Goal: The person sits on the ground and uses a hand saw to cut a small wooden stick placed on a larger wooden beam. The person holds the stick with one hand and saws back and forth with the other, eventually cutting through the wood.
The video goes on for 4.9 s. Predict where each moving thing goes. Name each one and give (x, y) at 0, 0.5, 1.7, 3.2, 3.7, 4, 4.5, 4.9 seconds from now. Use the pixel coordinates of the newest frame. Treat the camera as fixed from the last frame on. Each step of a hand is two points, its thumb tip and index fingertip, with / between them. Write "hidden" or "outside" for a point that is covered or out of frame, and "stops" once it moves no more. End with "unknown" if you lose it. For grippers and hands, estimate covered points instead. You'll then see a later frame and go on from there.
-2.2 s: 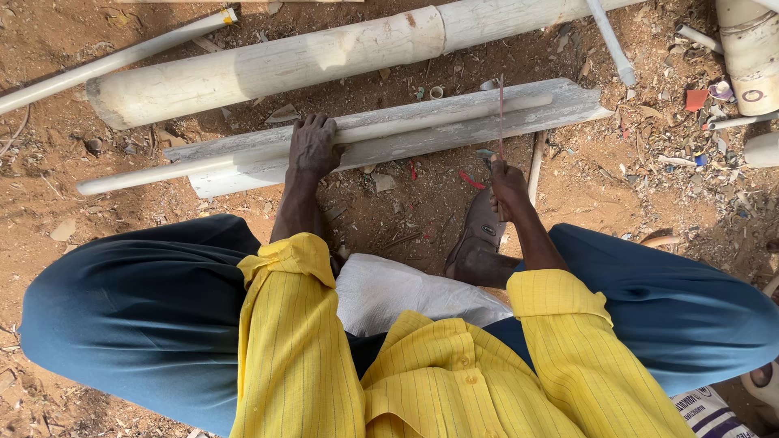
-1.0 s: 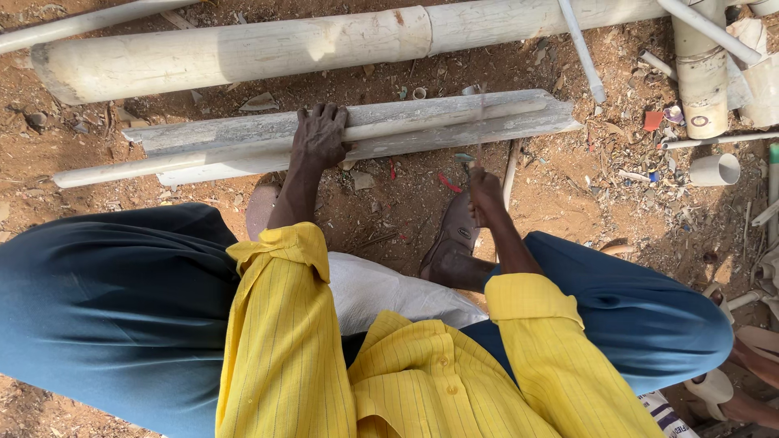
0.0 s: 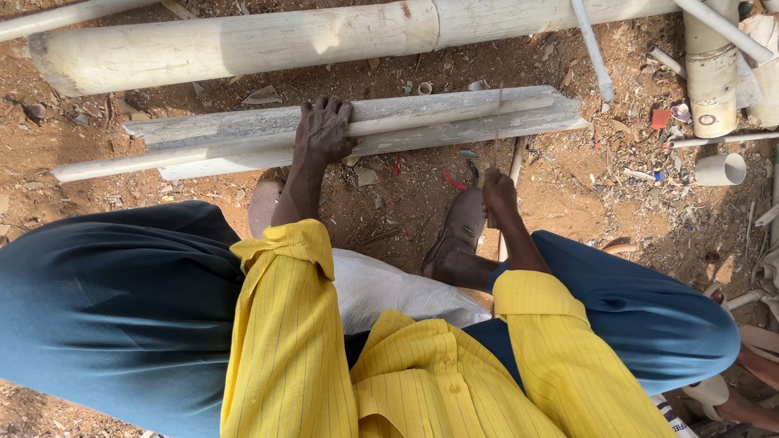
thin white PVC pipe: (304, 135) (307, 136) (336, 133) (359, 125) (345, 129) (337, 131) (340, 134) (345, 131)
reddish hand saw blade: (498, 127) (483, 127) (526, 126) (444, 131) (417, 137) (467, 133) (506, 140) (407, 136)
left hand: (361, 147)/(346, 105) (360, 148)/(347, 110) (320, 150)/(307, 123) (339, 144)/(327, 120) (338, 145)/(323, 117) (338, 145)/(324, 118) (339, 147)/(327, 116) (333, 148)/(330, 117)
right hand: (488, 166)/(483, 185) (482, 168)/(477, 191) (510, 158)/(501, 176) (442, 174)/(441, 193) (419, 182)/(421, 192) (461, 175)/(453, 193) (494, 170)/(486, 194) (416, 184)/(423, 193)

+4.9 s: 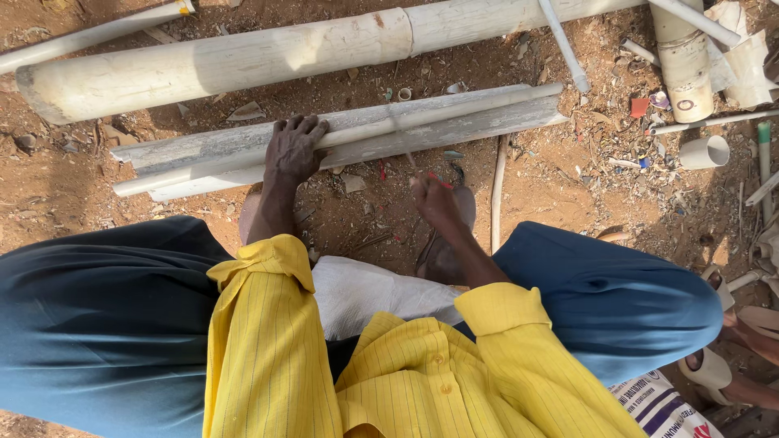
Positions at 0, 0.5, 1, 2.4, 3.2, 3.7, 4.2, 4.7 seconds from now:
thin white PVC pipe: (341, 136) (343, 135) (342, 153) (309, 152) stops
reddish hand saw blade: (400, 136) (438, 127) (416, 140) (503, 127) (519, 122) (524, 115) (527, 113) (526, 121)
left hand: (330, 153)/(326, 123) (333, 151)/(328, 123) (373, 146)/(369, 127) (347, 157)/(338, 117) stops
right hand: (414, 181)/(421, 190) (439, 170)/(441, 189) (428, 186)/(436, 195) (497, 160)/(488, 183) (503, 154)/(495, 176) (507, 157)/(499, 177) stops

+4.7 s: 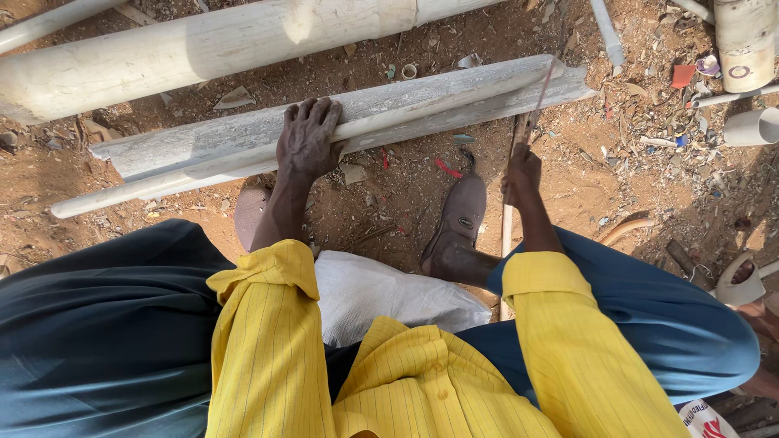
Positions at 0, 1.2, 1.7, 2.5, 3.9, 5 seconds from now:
thin white PVC pipe: (308, 140) (314, 139) (330, 139) (309, 130) (293, 136) (294, 134)
reddish hand saw blade: (540, 100) (382, 133) (516, 108) (487, 114) (505, 118) (462, 120)
left hand: (343, 146)/(335, 103) (345, 144)/(332, 100) (326, 156)/(310, 110) (312, 144)/(301, 122) (322, 140)/(310, 114) (317, 140)/(310, 112)
right hand: (521, 142)/(510, 161) (397, 179)/(401, 192) (502, 145)/(495, 166) (481, 155)/(481, 182) (495, 153)/(488, 175) (468, 160)/(463, 183)

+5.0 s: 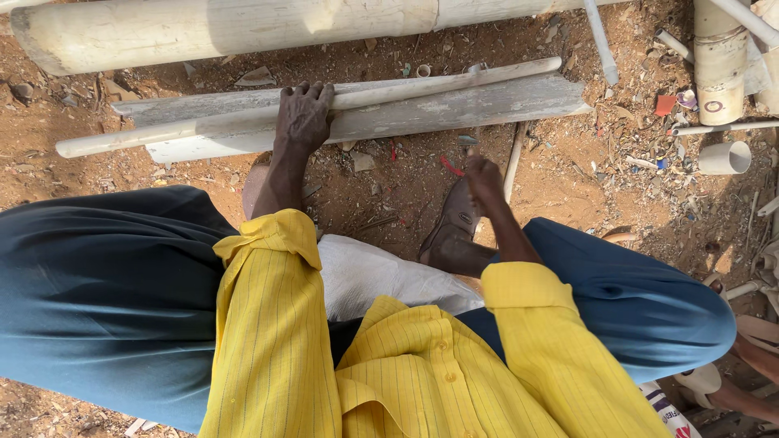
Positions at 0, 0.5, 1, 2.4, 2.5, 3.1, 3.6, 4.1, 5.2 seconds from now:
thin white PVC pipe: (312, 107) (314, 107) (314, 108) (306, 108) (309, 105) (318, 106) (324, 108) (335, 108) (325, 107)
reddish hand saw blade: (473, 112) (417, 121) (371, 121) (492, 111) (547, 113) (533, 109) (456, 107) (379, 120) (464, 111)
left hand: (332, 116)/(330, 88) (336, 117)/(338, 94) (347, 116)/(340, 95) (340, 118)/(342, 92) (339, 117)/(341, 92) (344, 119)/(341, 93) (349, 120)/(342, 91) stops
right hand: (476, 150)/(468, 174) (426, 157)/(434, 178) (393, 167)/(403, 184) (485, 144)/(480, 171) (532, 144)/(520, 168) (514, 145)/(501, 166) (454, 143)/(456, 160) (402, 164)/(408, 173) (457, 151)/(452, 172)

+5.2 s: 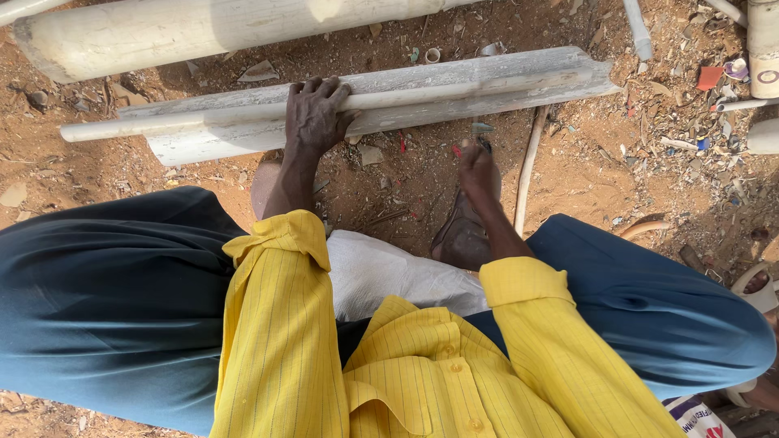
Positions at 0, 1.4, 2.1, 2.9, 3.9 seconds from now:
reddish hand saw blade: (476, 100) (404, 111) (467, 98) (372, 119) (470, 99)
right hand: (469, 143)/(465, 165) (419, 154)/(426, 168) (466, 138)/(460, 161) (407, 162)/(418, 176) (474, 141)/(464, 161)

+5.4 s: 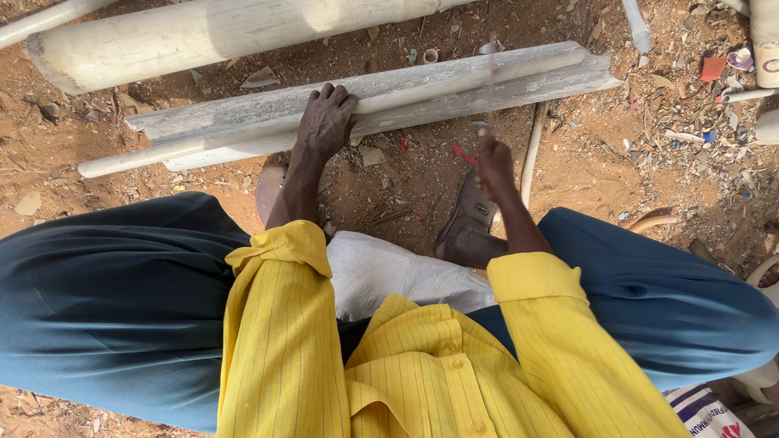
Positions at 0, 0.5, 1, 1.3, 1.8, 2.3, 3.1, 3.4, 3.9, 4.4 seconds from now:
reddish hand saw blade: (491, 90) (410, 114) (418, 110) (495, 85) (396, 108) (454, 105) (392, 112) (521, 88) (465, 93) (396, 110)
right hand: (489, 134)/(480, 157) (428, 152)/(432, 167) (426, 149)/(431, 168) (489, 131)/(484, 154) (421, 154)/(428, 169) (451, 142)/(451, 165) (415, 158)/(428, 171) (510, 128)/(501, 154) (465, 137)/(463, 162) (420, 154)/(429, 164)

